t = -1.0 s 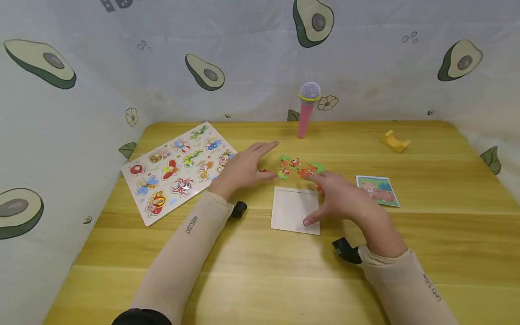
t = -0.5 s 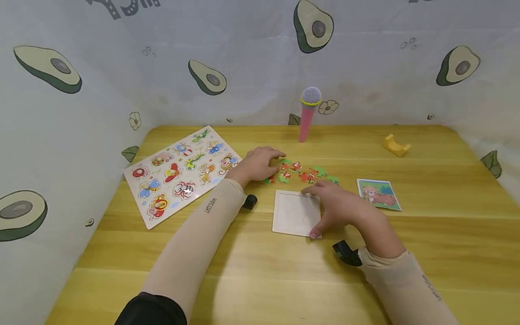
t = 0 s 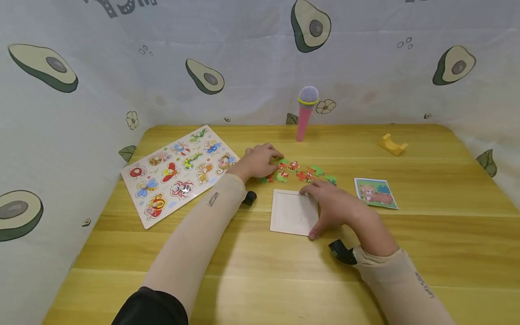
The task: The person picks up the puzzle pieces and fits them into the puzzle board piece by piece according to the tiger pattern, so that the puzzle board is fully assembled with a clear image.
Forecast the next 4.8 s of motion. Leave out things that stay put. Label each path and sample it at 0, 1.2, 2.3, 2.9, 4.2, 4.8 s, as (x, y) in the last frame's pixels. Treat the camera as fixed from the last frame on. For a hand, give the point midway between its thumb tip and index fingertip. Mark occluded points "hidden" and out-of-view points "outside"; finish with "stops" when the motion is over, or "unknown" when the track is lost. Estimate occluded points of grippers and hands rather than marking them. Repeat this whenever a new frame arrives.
green and orange corner puzzle piece: (284, 162) (281, 185) (283, 200) stops
left hand: (292, 163) (290, 187) (292, 201) (295, 202) (271, 181) (286, 194)

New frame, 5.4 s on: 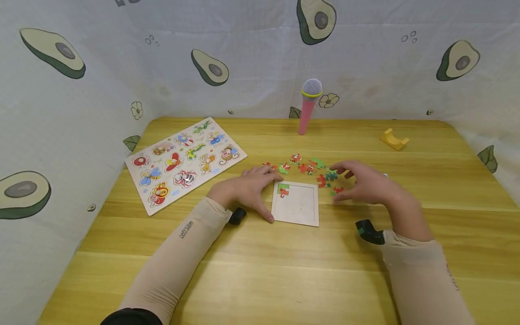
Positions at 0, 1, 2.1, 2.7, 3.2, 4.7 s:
right hand: (341, 185) (345, 175) (347, 173) (341, 174) (321, 171) (304, 162)

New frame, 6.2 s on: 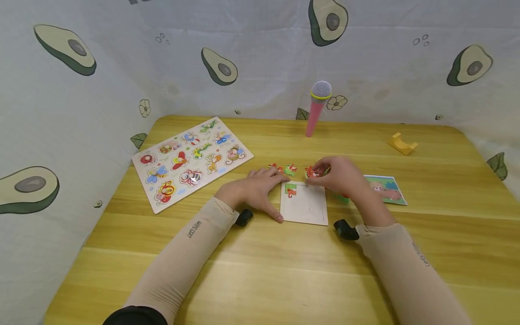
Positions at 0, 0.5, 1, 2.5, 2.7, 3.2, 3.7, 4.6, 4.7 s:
orange tiger face puzzle piece: (313, 172) (297, 194) (294, 196) stops
right hand: (320, 179) (306, 201) (301, 202) (304, 199) (304, 201) (303, 202) (304, 199) (337, 190) (342, 191)

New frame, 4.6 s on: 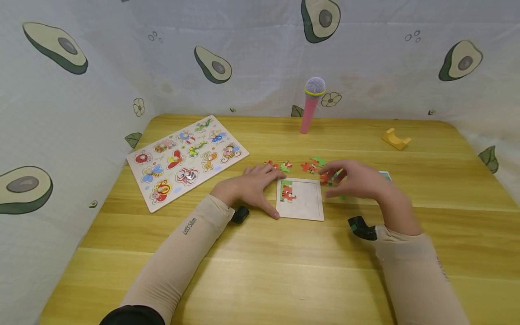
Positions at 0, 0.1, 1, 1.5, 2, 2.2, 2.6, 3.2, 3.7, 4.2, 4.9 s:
green edge puzzle piece: (320, 162) (320, 162) (320, 162) (320, 161) (320, 162) (321, 162) (323, 162) (311, 175) (300, 185) stops
right hand: (332, 186) (336, 186) (340, 174) (329, 162) (331, 164) (332, 163) (335, 162) (324, 178) (314, 187) (312, 188) (306, 189)

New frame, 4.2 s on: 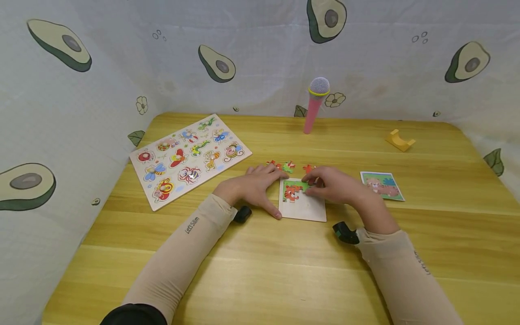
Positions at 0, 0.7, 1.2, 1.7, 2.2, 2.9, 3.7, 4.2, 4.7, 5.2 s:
green and teal corner puzzle piece: (339, 176) (339, 176) (339, 176) (339, 176) (339, 176) (339, 177) (338, 176) (336, 175) (329, 179) (318, 187)
right hand: (314, 189) (308, 190) (309, 190) (311, 190) (341, 177) (350, 177) (352, 176) (349, 175) (341, 180) (330, 187)

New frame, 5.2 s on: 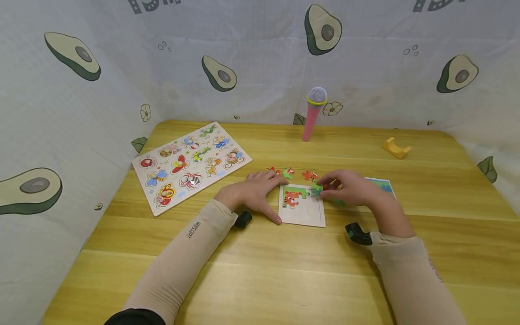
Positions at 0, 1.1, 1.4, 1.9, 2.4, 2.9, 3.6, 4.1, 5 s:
left hand: (296, 203) (297, 202) (297, 202) (296, 203) (296, 203) (296, 202) (296, 202) (285, 175) (285, 177)
right hand: (328, 192) (324, 196) stops

